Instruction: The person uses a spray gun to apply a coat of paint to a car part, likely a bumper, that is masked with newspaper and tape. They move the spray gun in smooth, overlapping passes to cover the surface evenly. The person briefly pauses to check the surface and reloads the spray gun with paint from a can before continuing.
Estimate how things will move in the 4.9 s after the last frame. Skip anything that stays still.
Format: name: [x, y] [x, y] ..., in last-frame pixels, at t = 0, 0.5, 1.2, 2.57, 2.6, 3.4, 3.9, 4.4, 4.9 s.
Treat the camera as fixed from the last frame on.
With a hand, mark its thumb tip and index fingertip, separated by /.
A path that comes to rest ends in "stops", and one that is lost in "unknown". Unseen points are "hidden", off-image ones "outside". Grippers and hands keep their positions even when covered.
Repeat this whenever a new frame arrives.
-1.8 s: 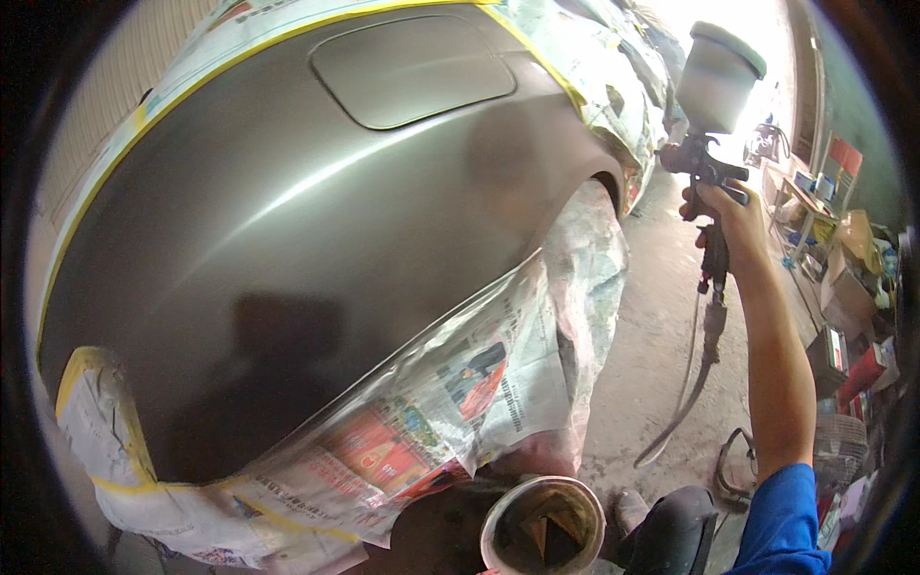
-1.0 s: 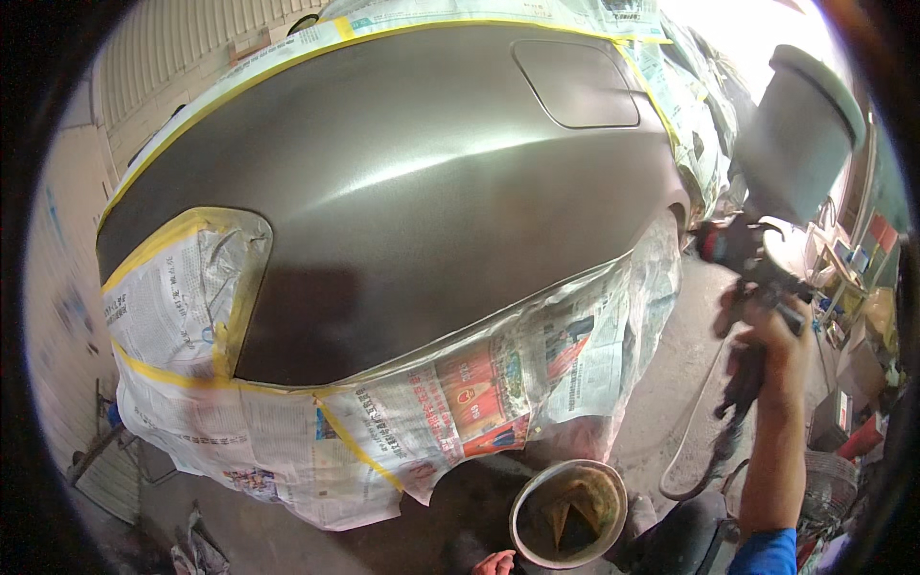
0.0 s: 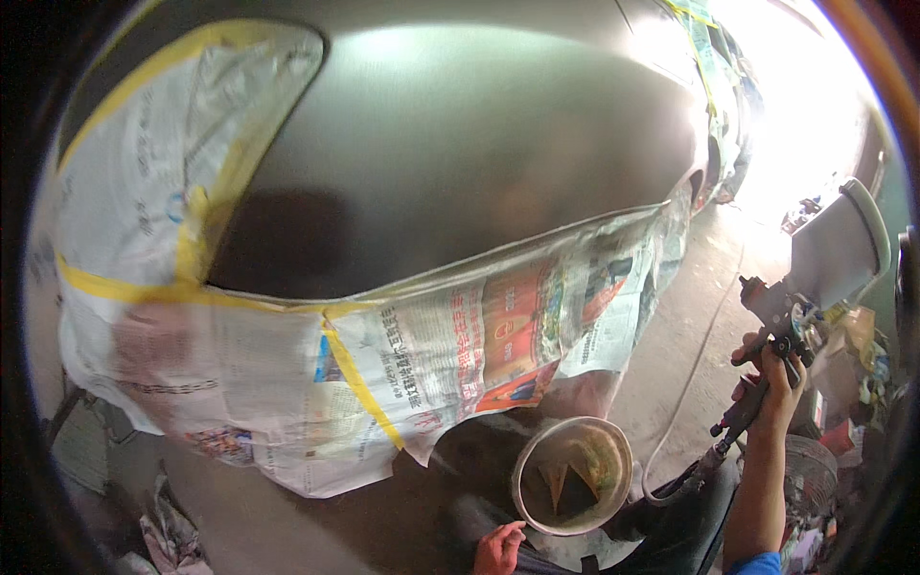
paint spray gun with white cup: [783, 305] [782, 317] [786, 280] [806, 276] [801, 289] [804, 244] [790, 265] [800, 247] [799, 203]
left hand: [517, 535]/[523, 525] outside/[538, 572] [502, 556]/[512, 545] outside outside outside outside outside outside
right hand: [771, 341]/[758, 335] [774, 358]/[764, 348] [772, 310]/[759, 308] [801, 319]/[791, 317] [800, 321]/[789, 321] [815, 268]/[792, 282] [800, 287]/[787, 299] [809, 261]/[793, 267] [811, 205]/[795, 217]

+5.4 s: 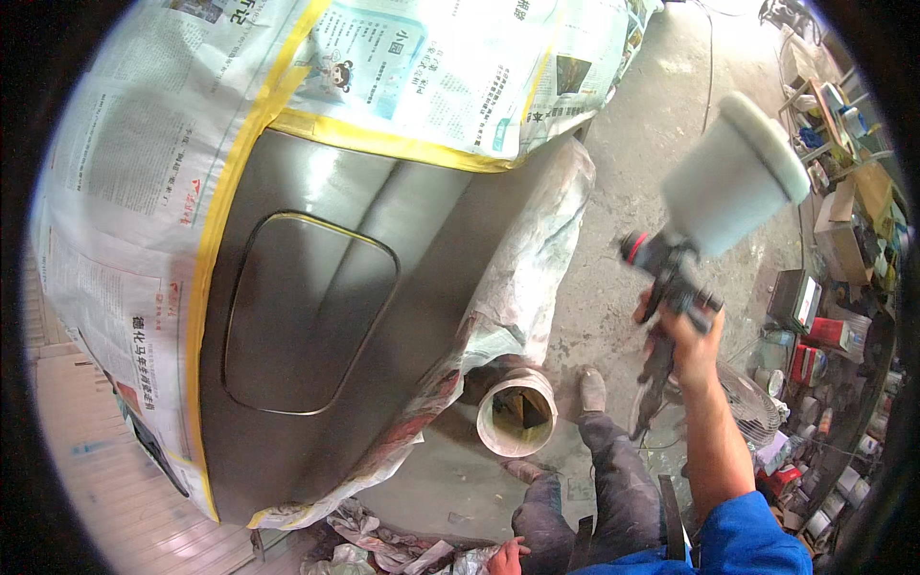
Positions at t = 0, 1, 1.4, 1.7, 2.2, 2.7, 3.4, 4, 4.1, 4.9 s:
paint spray gun with white cup: [676, 262] [589, 437] [460, 533] [447, 546] [461, 549] [443, 552] [436, 552] [431, 550] [432, 550] [424, 557]
left hand: [512, 547]/[519, 543] [505, 547]/[514, 543] [500, 557]/[506, 543] outside outside outside outside outside outside [427, 573]/[432, 564]
right hand: [660, 304]/[650, 291] [590, 468]/[583, 452] [457, 558]/[459, 530] outside/[421, 567] outside/[437, 573] outside/[419, 572] outside/[416, 568] [408, 573]/[409, 564] [408, 573]/[407, 565] [411, 574]/[416, 569]

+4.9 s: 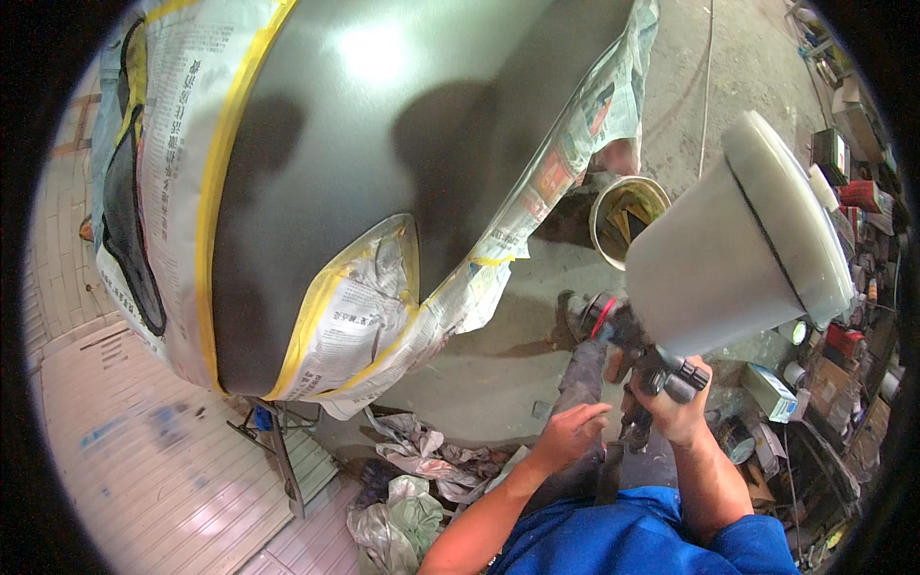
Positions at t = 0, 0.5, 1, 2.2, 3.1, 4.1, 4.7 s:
paint spray gun with white cup: [647, 339] [640, 354] [669, 343] [729, 228] [757, 250] [795, 37] [786, 52]
left hand: [604, 423]/[604, 410] [566, 436]/[568, 427] [560, 435]/[563, 427] [556, 435]/[559, 429] [560, 431]/[566, 427] [619, 388]/[623, 386] [665, 369]/[668, 368]
right hand: [626, 394]/[630, 379] [631, 396]/[629, 388] [649, 386]/[643, 373] [717, 270]/[713, 241] [748, 298]/[716, 259] [790, 66]/[772, 61] [801, 53]/[771, 55]

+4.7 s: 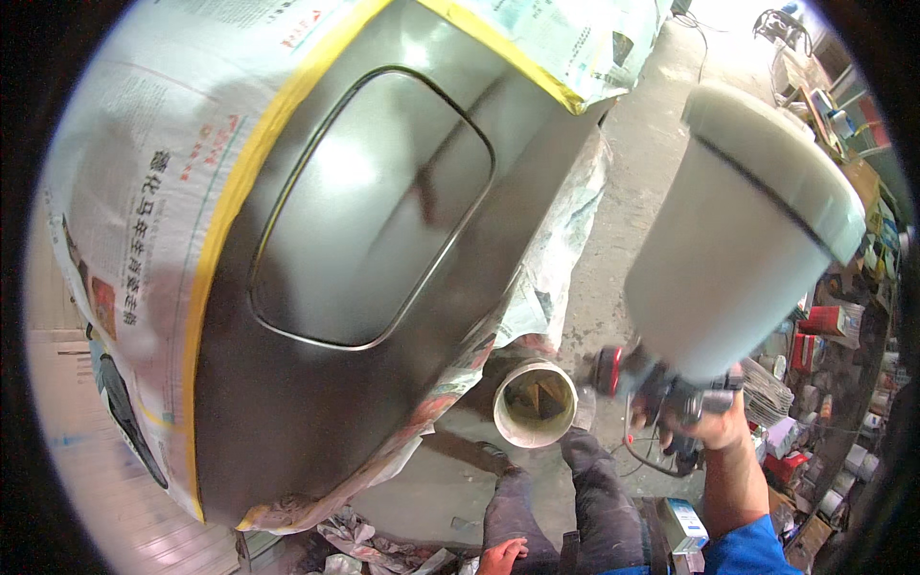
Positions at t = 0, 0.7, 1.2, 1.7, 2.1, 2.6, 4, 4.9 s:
paint spray gun with white cup: [670, 379] [671, 371] [679, 422] [547, 499] [576, 487] [647, 369] [683, 403] [692, 403]
left hand: [519, 545]/[527, 542] [523, 541]/[531, 539] [502, 548]/[511, 546] [509, 546]/[519, 544] [496, 548]/[506, 545] [513, 547]/[517, 541] [370, 421]/[307, 358] [361, 377]/[296, 298]
right hand: [678, 405]/[657, 364] [638, 440]/[642, 402] [637, 503]/[635, 437] [522, 562]/[530, 517] [556, 551]/[556, 509] [646, 420]/[628, 393] [694, 459]/[668, 414] [700, 456]/[678, 424]

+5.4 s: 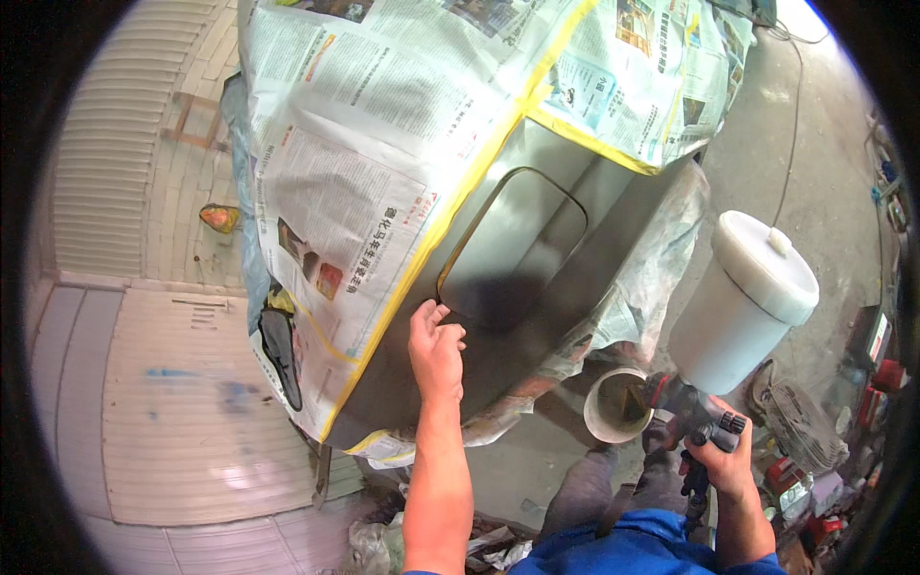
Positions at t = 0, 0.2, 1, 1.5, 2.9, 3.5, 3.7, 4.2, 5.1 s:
paint spray gun with white cup: [693, 402] [697, 403] [685, 293] [776, 226] [748, 109] [710, 84] [714, 83] [716, 95] [708, 95]
gray fuel filler door: [513, 246] [528, 260] [545, 263] [636, 183] stops
left hand: [451, 326]/[435, 302] [467, 356]/[453, 317] [540, 382]/[548, 348] [610, 392]/[610, 343] [811, 413]/[808, 416] [816, 415]/[811, 417] [815, 418]/[810, 419] [818, 423]/[816, 426] [818, 426]/[816, 427]
right hand: [689, 437]/[681, 414] [694, 440]/[685, 416] [718, 355]/[685, 290] [825, 263]/[784, 251] [773, 102]/[728, 100] [757, 82]/[720, 93] [756, 78]/[721, 91] [758, 89]/[699, 91] [748, 81]/[715, 97]

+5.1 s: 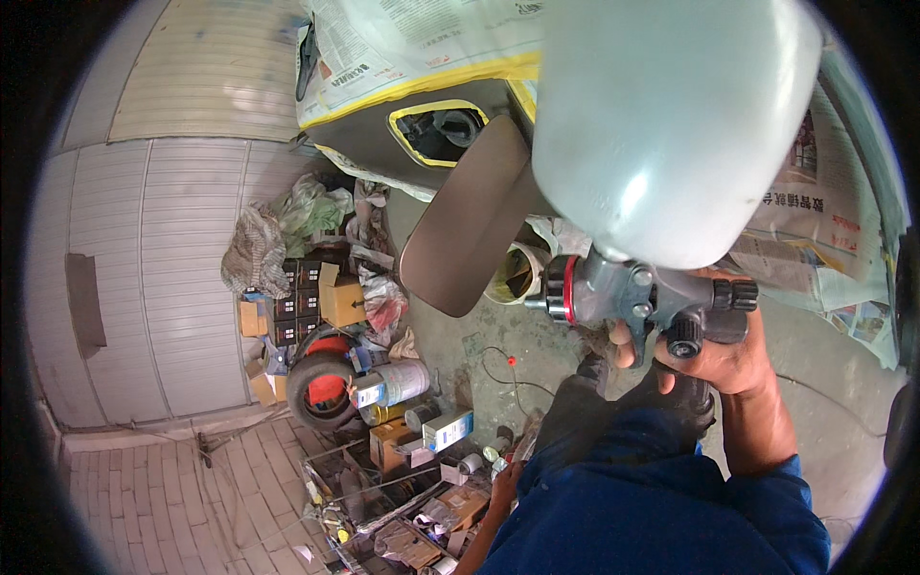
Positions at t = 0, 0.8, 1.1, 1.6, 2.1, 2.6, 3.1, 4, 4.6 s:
paint spray gun with white cup: [630, 282] [650, 309] [617, 334] [671, 352] [666, 431] [705, 368] [630, 355] [541, 491] [436, 535]
gray fuel filler door: [467, 218] [467, 218] [467, 218] [467, 218] [467, 218] [469, 221] [451, 182] [441, 138] [458, 133]
left hand: [519, 463]/[524, 462] [517, 462]/[524, 463] [518, 461]/[523, 463] [494, 437]/[493, 432] [556, 379]/[536, 286] [445, 256]/[454, 234] [407, 178]/[421, 177] [460, 229]/[460, 204] [483, 206]/[480, 168]
right hand: [666, 353]/[645, 292] [665, 365]/[642, 305] [643, 379]/[619, 322] [667, 396]/[657, 349] [612, 487]/[658, 415] [679, 428]/[692, 365] [600, 409]/[622, 360] [474, 492]/[563, 448] [407, 509]/[462, 495]

